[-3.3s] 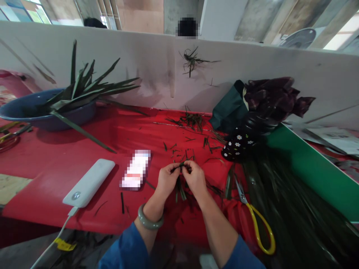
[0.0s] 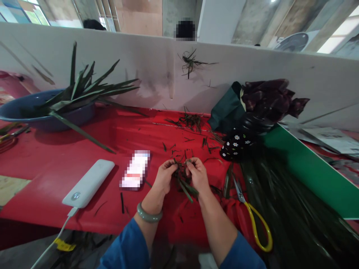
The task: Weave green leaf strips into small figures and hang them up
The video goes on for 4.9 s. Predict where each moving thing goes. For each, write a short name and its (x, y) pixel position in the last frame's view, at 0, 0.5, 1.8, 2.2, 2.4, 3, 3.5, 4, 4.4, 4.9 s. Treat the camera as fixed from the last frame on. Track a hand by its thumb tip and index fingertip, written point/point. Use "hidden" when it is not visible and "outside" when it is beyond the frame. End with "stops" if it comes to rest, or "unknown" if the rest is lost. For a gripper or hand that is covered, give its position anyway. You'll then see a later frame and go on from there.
woven green leaf figure: (181, 171) (185, 175) (180, 164) (175, 167) (174, 165) (185, 166) (179, 169) (182, 168) (185, 170) (190, 179)
left hand: (179, 167)/(178, 164) (185, 172)/(184, 168) (177, 164)/(180, 163) (173, 162)/(178, 160) (171, 161)/(174, 160) (182, 166)/(183, 166) (178, 164)/(180, 167) (183, 166)/(184, 166) (186, 169)/(187, 173) (190, 177)/(191, 184)
right hand: (188, 162)/(190, 163) (190, 161)/(192, 162) (182, 167)/(177, 165) (179, 167)/(173, 166) (178, 169)/(174, 170) (192, 162)/(192, 163) (185, 166)/(185, 168) (188, 165)/(185, 160) (189, 164)/(184, 164) (189, 171)/(184, 171)

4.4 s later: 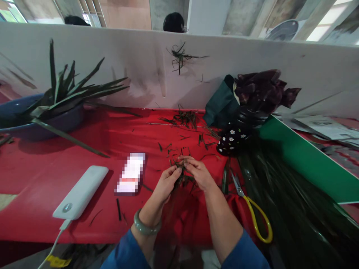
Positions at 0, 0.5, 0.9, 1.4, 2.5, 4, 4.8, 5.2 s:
woven green leaf figure: (181, 170) (186, 179) (185, 172) (182, 168) (183, 172) (178, 164) stops
left hand: (182, 169)/(183, 173) (187, 176)/(188, 184) (185, 171)/(185, 177) (180, 166)/(180, 169) (182, 168)/(183, 165) (177, 165)/(179, 166) (178, 168)/(176, 163) (175, 167)/(176, 164)
right hand: (185, 164)/(180, 163) (186, 170)/(180, 171) (187, 163)/(186, 165) (188, 159)/(186, 161) (183, 164)/(180, 162) (181, 165)/(178, 164) (183, 164)/(180, 162) (182, 166)/(178, 165)

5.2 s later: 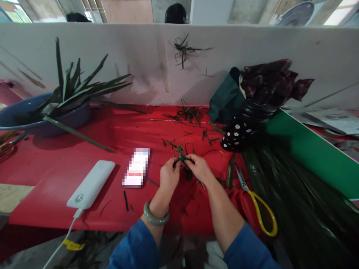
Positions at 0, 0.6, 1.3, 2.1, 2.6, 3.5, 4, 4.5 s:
left hand: (179, 162)/(180, 159) (178, 159)/(178, 156) (182, 161)/(180, 152) (184, 163)/(182, 153) (183, 160)/(185, 155) (188, 164)/(190, 161) (187, 163)/(188, 160) (185, 164)/(186, 166)
right hand: (186, 161)/(182, 160) (189, 157)/(186, 156) (184, 161)/(183, 158) (189, 155)/(186, 158) (187, 157)/(185, 157) (190, 154)/(189, 154) (190, 154)/(189, 154) (186, 160)/(182, 157)

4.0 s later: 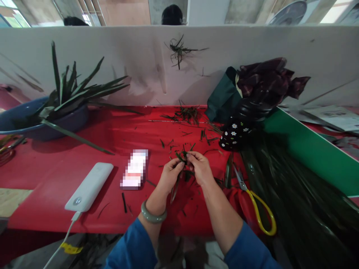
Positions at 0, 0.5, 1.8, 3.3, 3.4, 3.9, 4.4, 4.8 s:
woven green leaf figure: (185, 160) (181, 161) (181, 162) (176, 162) (176, 161) (173, 161) (175, 156) (178, 156)
left hand: (184, 163)/(186, 161) (182, 164)/(184, 166) (181, 163)/(183, 166) (171, 160)/(174, 161) (170, 160)/(172, 161) (168, 157)/(169, 157) (173, 159)/(172, 153) (176, 161)/(176, 155)
right hand: (187, 155)/(186, 154) (183, 160)/(179, 158) (186, 161)/(182, 159) (181, 161)/(180, 161) (182, 161)/(180, 162) (181, 165)/(181, 169) (180, 163)/(178, 164) (182, 159)/(180, 158)

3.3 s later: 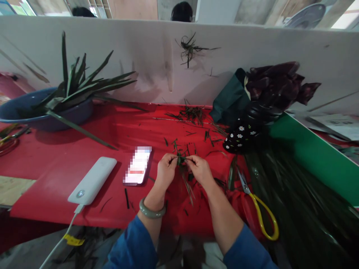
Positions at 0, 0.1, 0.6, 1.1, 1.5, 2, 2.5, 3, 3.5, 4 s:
woven green leaf figure: (181, 161) (181, 161) (178, 160) (179, 155) (182, 155) (186, 162) (189, 161) (185, 161) (188, 161) (189, 162)
left hand: (176, 159)/(178, 160) (175, 158)/(177, 160) (173, 156)/(174, 156) (178, 158)/(177, 152) (181, 160)/(181, 154) (186, 164)/(188, 160) (187, 162)/(190, 162) (184, 163)/(186, 161) (187, 163)/(187, 166) (187, 164)/(191, 164)
right hand: (186, 160)/(184, 160) (186, 161)/(184, 162) (186, 164)/(185, 168) (184, 163)/(182, 163) (187, 159)/(185, 158) (189, 159)/(186, 159) (193, 156)/(191, 156) (187, 161)/(184, 159) (190, 157)/(189, 159) (190, 157)/(189, 159)

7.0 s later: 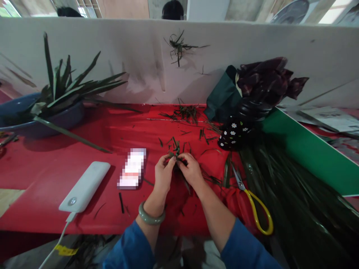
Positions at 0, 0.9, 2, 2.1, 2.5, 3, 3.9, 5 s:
woven green leaf figure: (176, 158) (171, 160) (172, 152) (176, 152) (185, 150) (177, 157) stops
left hand: (174, 158)/(174, 156) (166, 157)/(168, 159) (174, 159)/(174, 154) (176, 161)/(176, 151) (179, 161)/(180, 154) (175, 158)/(178, 159) (180, 159)/(180, 166) (179, 161)/(179, 162)
right hand: (179, 162)/(176, 160) (176, 165)/(175, 168) (181, 159)/(180, 156) (178, 160)/(177, 156) (184, 156)/(182, 158) (178, 163)/(178, 166) (184, 156)/(183, 158) (182, 157)/(182, 158)

